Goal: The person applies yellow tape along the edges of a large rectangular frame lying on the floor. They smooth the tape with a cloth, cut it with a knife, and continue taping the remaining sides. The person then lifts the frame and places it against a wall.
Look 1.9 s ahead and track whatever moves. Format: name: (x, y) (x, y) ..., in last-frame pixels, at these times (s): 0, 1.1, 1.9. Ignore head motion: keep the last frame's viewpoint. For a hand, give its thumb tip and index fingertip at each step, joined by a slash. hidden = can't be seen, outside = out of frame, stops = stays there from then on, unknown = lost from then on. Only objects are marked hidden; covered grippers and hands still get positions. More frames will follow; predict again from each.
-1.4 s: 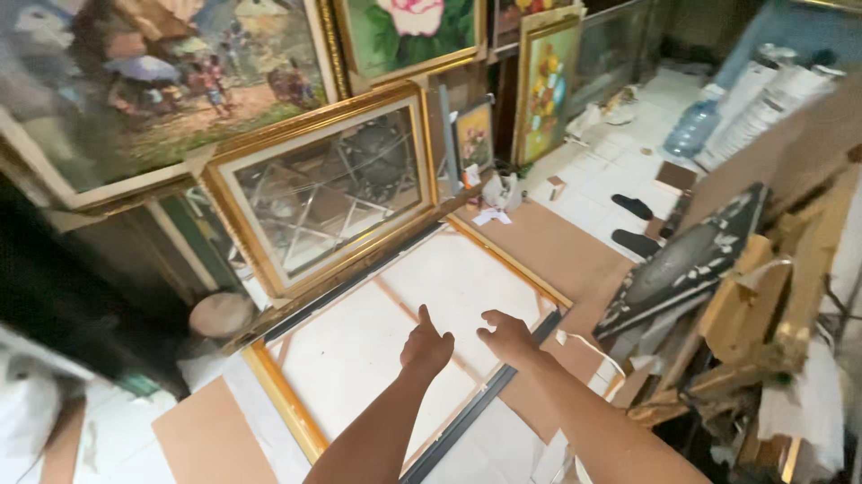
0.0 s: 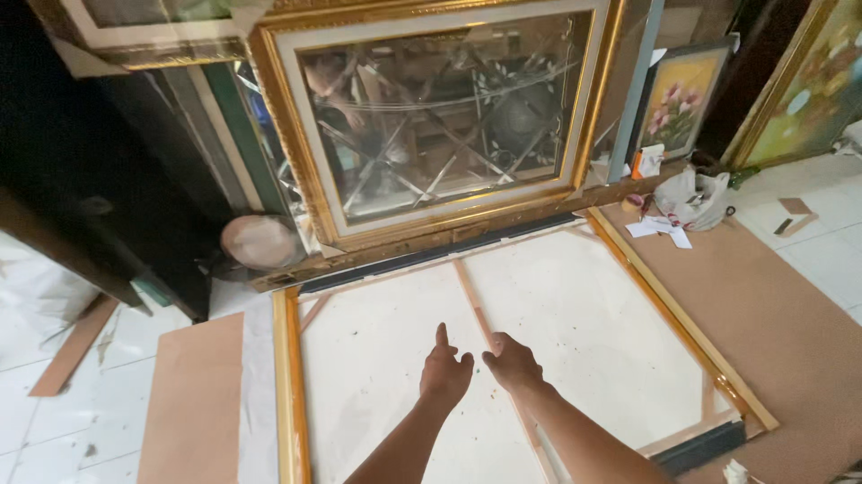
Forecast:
large rectangular framed canvas with wooden crossbar: (496, 356) (502, 377) (502, 375)
left hand: (467, 358)/(439, 327) (469, 374)/(460, 367) (489, 375)/(476, 367)
right hand: (484, 353)/(495, 336) (496, 382)/(504, 372) (493, 369)/(496, 360)

